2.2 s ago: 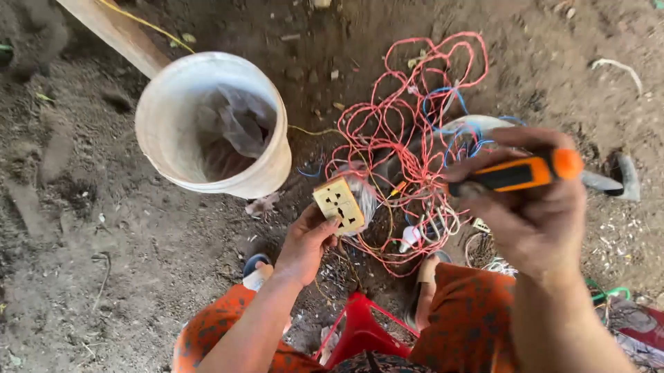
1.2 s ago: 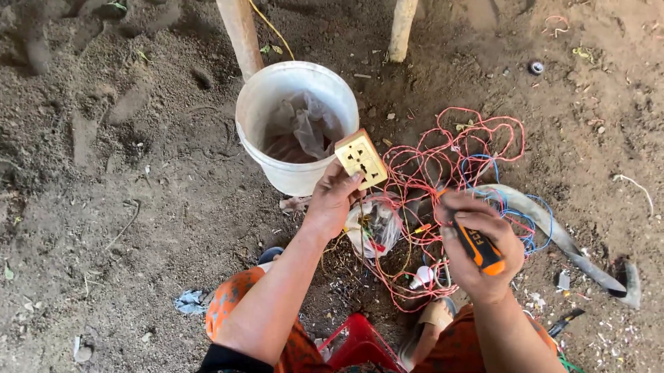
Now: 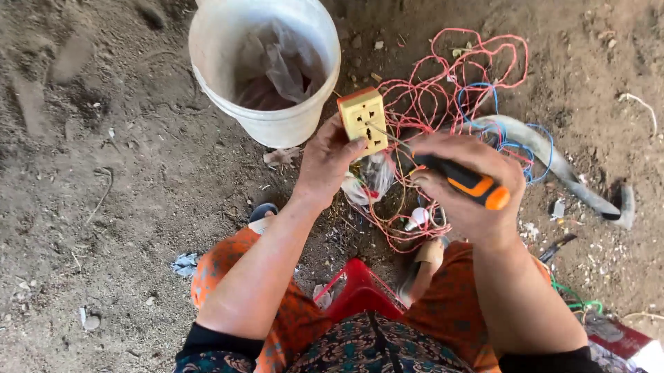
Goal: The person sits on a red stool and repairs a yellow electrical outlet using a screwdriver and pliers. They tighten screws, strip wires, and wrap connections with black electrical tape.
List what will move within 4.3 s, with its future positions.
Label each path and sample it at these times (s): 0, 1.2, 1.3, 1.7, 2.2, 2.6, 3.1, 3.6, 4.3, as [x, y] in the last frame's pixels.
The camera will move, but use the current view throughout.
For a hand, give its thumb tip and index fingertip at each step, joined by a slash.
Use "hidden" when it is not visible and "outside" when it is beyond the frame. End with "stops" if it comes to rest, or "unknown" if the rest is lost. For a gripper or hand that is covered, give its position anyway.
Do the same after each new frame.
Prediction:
yellow electrical outlet box: [364, 123] [391, 156] [394, 157] [425, 232] [428, 249] [459, 191] [464, 173] [434, 179] [414, 160]
orange and black screwdriver: [454, 175] [573, 173] [535, 181] [617, 169] [643, 222] [517, 202] [501, 176] [470, 172] [486, 174]
left hand: [368, 137]/[365, 117] [387, 169]/[387, 147] [390, 171]/[389, 150] [417, 246]/[422, 229] [419, 258]/[421, 234] [445, 201]/[451, 178] [456, 188]/[459, 164] [435, 168]/[451, 159] [402, 129]/[427, 129]
right hand: [417, 172]/[427, 149] [512, 184]/[552, 159] [478, 187]/[523, 162] [562, 163]/[579, 153] [576, 214]/[596, 220] [487, 201]/[500, 158] [472, 187]/[491, 138] [442, 190]/[444, 137] [458, 197]/[471, 146]

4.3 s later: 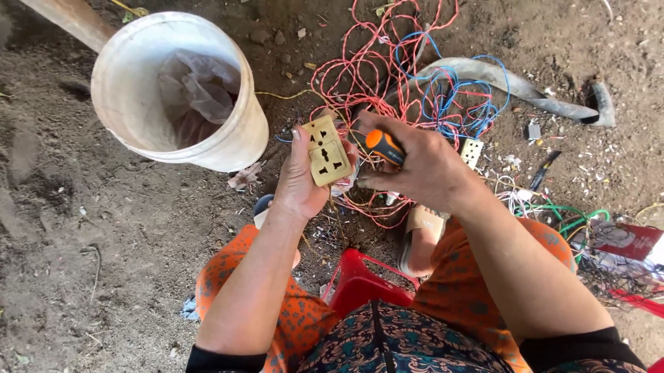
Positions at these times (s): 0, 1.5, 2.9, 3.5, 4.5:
yellow electrical outlet box: [326, 151] [394, 184] [413, 221] [425, 182] [392, 138]
orange and black screwdriver: [385, 146] [429, 171] [492, 167] [449, 174] [414, 131]
left hand: [295, 128]/[330, 115] [402, 172]/[411, 161] [420, 212]/[432, 205] [429, 182]/[428, 184] [399, 148]/[383, 120]
right hand: [365, 179]/[362, 123] [421, 223]/[392, 138] [476, 182]/[457, 160] [439, 191]/[425, 157] [392, 137]/[390, 118]

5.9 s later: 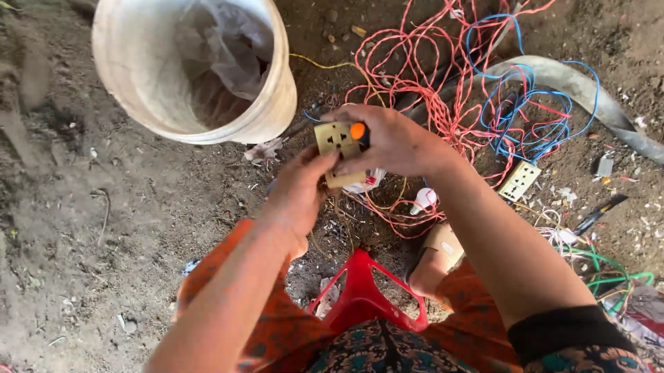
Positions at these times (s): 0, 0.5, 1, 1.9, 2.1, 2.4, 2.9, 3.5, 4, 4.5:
yellow electrical outlet box: [340, 153] [293, 183] [248, 204] [296, 214] [293, 222] [291, 215] [289, 222] [284, 220] [285, 220] [288, 227]
orange and black screwdriver: [359, 134] [376, 162] [367, 166] [375, 178] [395, 178] [376, 188] [340, 208] [353, 158] [350, 187] [347, 213]
clear plastic bag of small parts: [363, 176] [363, 176] [354, 159] [353, 156] [357, 157] [353, 157] [351, 159] [340, 156] [346, 160] [344, 159]
left hand: [340, 148]/[345, 149] [278, 187]/[304, 162] [231, 203]/[247, 183] [287, 211]/[277, 182] [282, 225]/[280, 202] [283, 216]/[279, 186] [279, 226]/[284, 207] [275, 222]/[277, 197] [277, 224]/[279, 194] [279, 231]/[286, 209]
right hand: [338, 173]/[325, 127] [370, 166]/[372, 167] [360, 168]/[366, 167] [370, 179]/[372, 170] [388, 182]/[392, 171] [356, 194]/[367, 172] [324, 209]/[338, 193] [340, 168]/[341, 166] [360, 216]/[348, 222] [344, 215]/[360, 190]

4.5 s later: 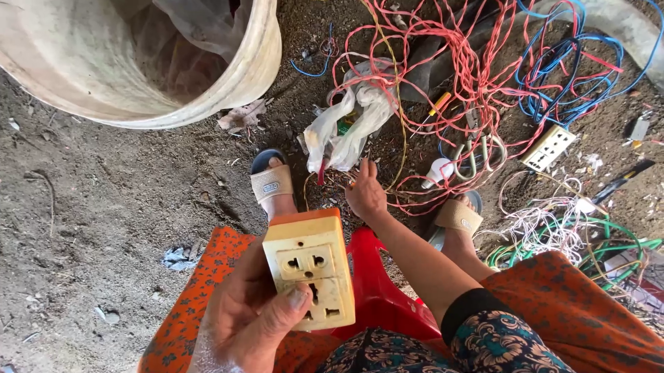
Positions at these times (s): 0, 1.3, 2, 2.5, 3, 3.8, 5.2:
yellow electrical outlet box: [309, 270] [310, 273] [316, 283] [306, 268] [306, 262] [382, 284] [424, 208]
orange and black screwdriver: [352, 186] [378, 186] [401, 188] [421, 160] [436, 159] [399, 134] outside
left hand: [301, 290]/[300, 232] [303, 292]/[292, 208] [305, 307]/[300, 221] [297, 293]/[294, 234] [300, 282]/[284, 219] [383, 296]/[376, 250] [428, 223]/[418, 174]
right hand: [348, 190]/[366, 159] [371, 191]/[374, 186] [383, 183]/[385, 185] [413, 149]/[424, 149] [430, 144]/[430, 140] [390, 121]/[379, 130] unknown

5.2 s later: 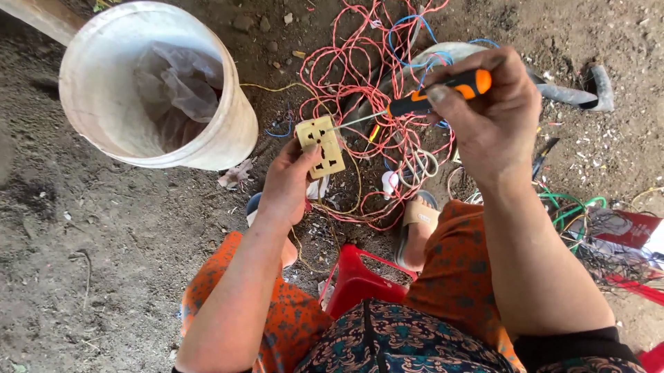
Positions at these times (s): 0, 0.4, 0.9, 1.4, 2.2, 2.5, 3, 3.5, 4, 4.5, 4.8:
yellow electrical outlet box: [321, 147] [318, 151] [292, 170] [286, 173] [297, 150] [301, 144] [291, 126] [297, 128] [307, 134] [314, 140] [319, 141]
orange and black screwdriver: [436, 94] [451, 80] hidden hidden [410, 103] [400, 122] [421, 128] [379, 151] [362, 149] [360, 143] [361, 126]
small yellow and red screwdriver: [375, 132] [375, 132] [375, 132] [375, 117] [344, 113] [341, 125] [350, 113] [318, 141] [317, 149] [331, 145] [332, 133]
left hand: [318, 148]/[316, 134] [315, 155]/[314, 142] [285, 164]/[296, 159] [278, 161]/[259, 151] [293, 148]/[294, 129] [283, 139]/[295, 120] [274, 118]/[284, 107] [276, 117]/[286, 106] [292, 121]/[301, 120] [305, 125]/[313, 123] [309, 127]/[316, 127]
right hand: [432, 91]/[456, 76] [457, 61]/[460, 51] [381, 138]/[382, 141] [372, 121]/[376, 120] [349, 113]/[361, 92] [344, 124]/[349, 106] [359, 122]/[375, 105] [326, 147]/[335, 127] [321, 157]/[315, 143] [330, 156]/[311, 143] [330, 144]/[323, 125]

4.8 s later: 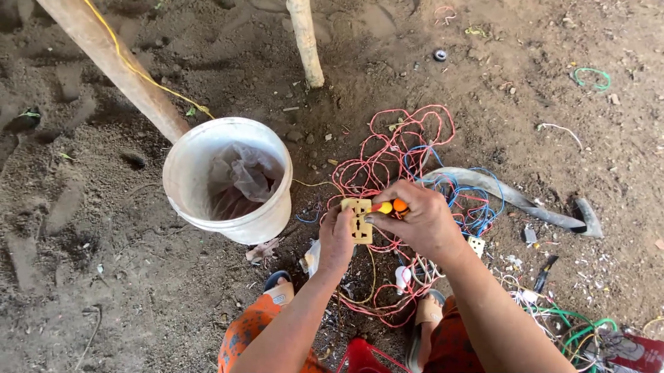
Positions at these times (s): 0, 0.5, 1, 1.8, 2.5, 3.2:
yellow electrical outlet box: [357, 221] [361, 231] [349, 235] [358, 276] [352, 276] [406, 277]
orange and black screwdriver: [399, 206] [381, 214] [376, 224] [393, 272] [388, 251] [473, 265]
small yellow and red screwdriver: [382, 207] [366, 214] [363, 229] [376, 269] [372, 250] [445, 265]
left hand: [352, 209]/[355, 211] [351, 213]/[357, 209] [341, 226]/[345, 220] [359, 253]/[361, 259] [357, 277]/[366, 260] [408, 268]/[422, 259]
right hand: [377, 216]/[375, 202] [357, 223]/[352, 205] [359, 236]/[354, 226] [366, 285]/[358, 268] [353, 272]/[363, 253] [432, 283]/[448, 233]

